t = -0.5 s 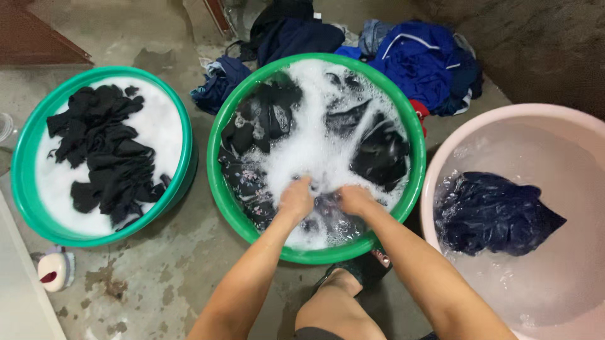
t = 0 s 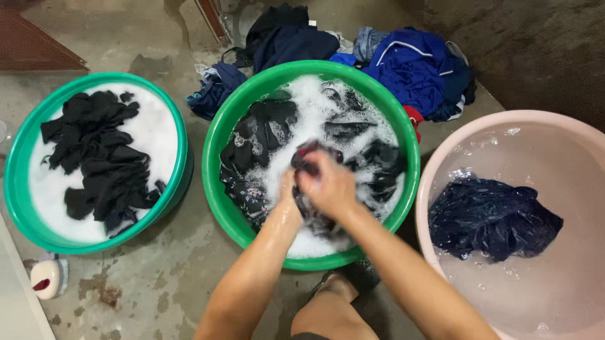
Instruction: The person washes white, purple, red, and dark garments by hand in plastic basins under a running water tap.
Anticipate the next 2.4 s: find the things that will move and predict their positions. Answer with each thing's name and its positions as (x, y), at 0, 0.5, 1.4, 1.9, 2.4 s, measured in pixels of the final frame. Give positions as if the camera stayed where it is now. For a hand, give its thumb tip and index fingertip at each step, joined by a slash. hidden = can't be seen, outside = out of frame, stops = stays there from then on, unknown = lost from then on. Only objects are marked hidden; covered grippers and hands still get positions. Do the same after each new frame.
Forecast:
dark red and black garment: (312, 184) (309, 187) (317, 178) (322, 209) (313, 172)
left hand: (295, 165)/(305, 165) (309, 189)/(290, 161) (275, 177)/(270, 166) (307, 223)/(306, 209) (282, 155)/(285, 152)
right hand: (305, 180)/(310, 167) (320, 220)/(324, 189) (360, 161)/(362, 141) (327, 193)/(329, 175) (334, 161)/(336, 127)

